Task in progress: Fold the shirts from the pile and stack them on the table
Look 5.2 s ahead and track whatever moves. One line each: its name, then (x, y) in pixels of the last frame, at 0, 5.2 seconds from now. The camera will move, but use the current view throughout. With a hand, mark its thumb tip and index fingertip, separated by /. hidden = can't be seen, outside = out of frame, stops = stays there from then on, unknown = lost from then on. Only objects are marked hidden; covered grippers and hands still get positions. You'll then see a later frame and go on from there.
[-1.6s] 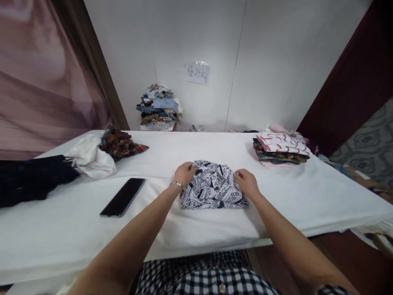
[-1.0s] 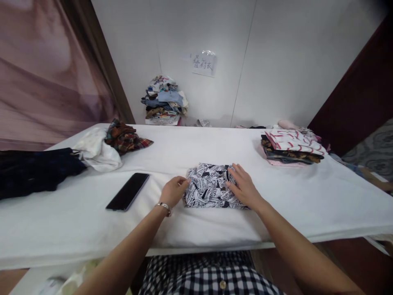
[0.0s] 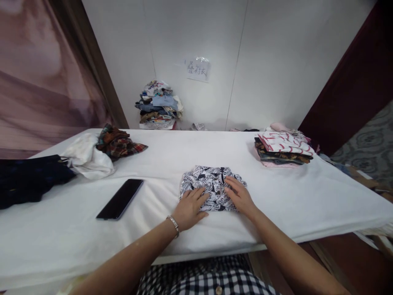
right hand: (226, 189)/(222, 182) (196, 199)/(190, 192)

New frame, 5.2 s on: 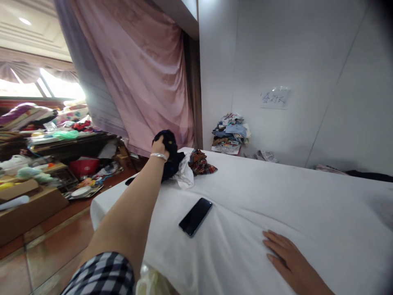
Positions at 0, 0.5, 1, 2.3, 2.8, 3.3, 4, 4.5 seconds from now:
navy shirt with blue and yellow dots: hidden (234, 198) (239, 199) (255, 218) (243, 219) (243, 215) (274, 245) (276, 246)

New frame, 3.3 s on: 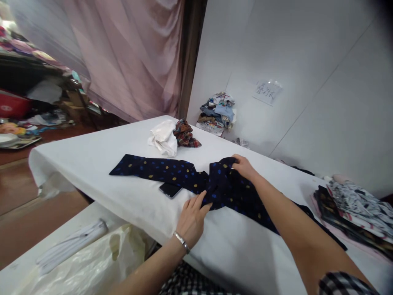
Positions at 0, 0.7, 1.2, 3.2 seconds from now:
navy shirt with blue and yellow dots: (222, 185) (243, 207) (244, 208) (290, 171)
left hand: (198, 213)/(212, 204) (230, 205)/(229, 187) (229, 202)/(228, 205) (330, 115)/(319, 113)
right hand: (231, 166)/(228, 165) (318, 253)/(312, 251) (326, 260)/(319, 242) outside

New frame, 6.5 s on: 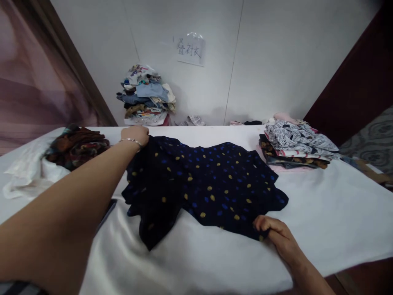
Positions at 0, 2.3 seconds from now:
navy shirt with blue and yellow dots: (206, 180) (164, 202)
left hand: (154, 135)/(150, 136) (88, 264)/(99, 254)
right hand: (265, 231)/(267, 237) (252, 185)/(239, 181)

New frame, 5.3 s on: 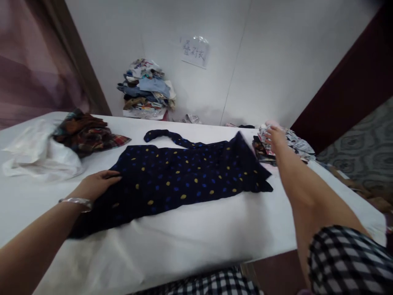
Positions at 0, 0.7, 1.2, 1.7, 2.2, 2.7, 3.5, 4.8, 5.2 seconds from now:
navy shirt with blue and yellow dots: (178, 176) (178, 176) (173, 187) (182, 189) (183, 187) (186, 186) (184, 182) (197, 177) (180, 182)
right hand: (268, 128)/(264, 129) (265, 175)/(264, 174) (276, 186)/(273, 186) (249, 179)/(245, 172) (238, 174)/(237, 177) (237, 183)/(233, 179) (245, 193)/(241, 183) (247, 191)/(245, 180) (249, 191)/(246, 182)

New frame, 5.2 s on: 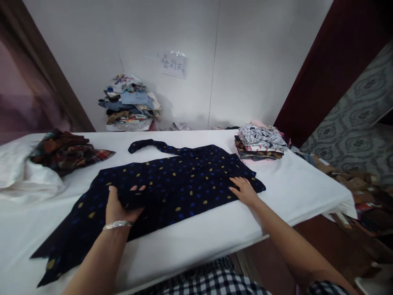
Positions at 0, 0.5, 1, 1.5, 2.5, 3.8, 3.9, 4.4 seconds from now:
navy shirt with blue and yellow dots: (167, 188) (165, 191) (169, 188) (177, 188) (162, 190) (164, 191) (158, 191) (156, 188)
left hand: (119, 186)/(137, 188) (107, 183)/(105, 180) (125, 200)/(117, 186) (139, 188)/(149, 174) (119, 241)/(123, 230) (118, 205)/(113, 205) (123, 207)/(121, 202) (140, 232)/(144, 209)
right hand: (232, 187)/(230, 179) (238, 183)/(238, 170) (236, 182)/(233, 177) (238, 181)/(237, 181) (242, 189)/(241, 192) (243, 190)/(242, 187) (248, 185)/(246, 183) (243, 192)/(241, 184)

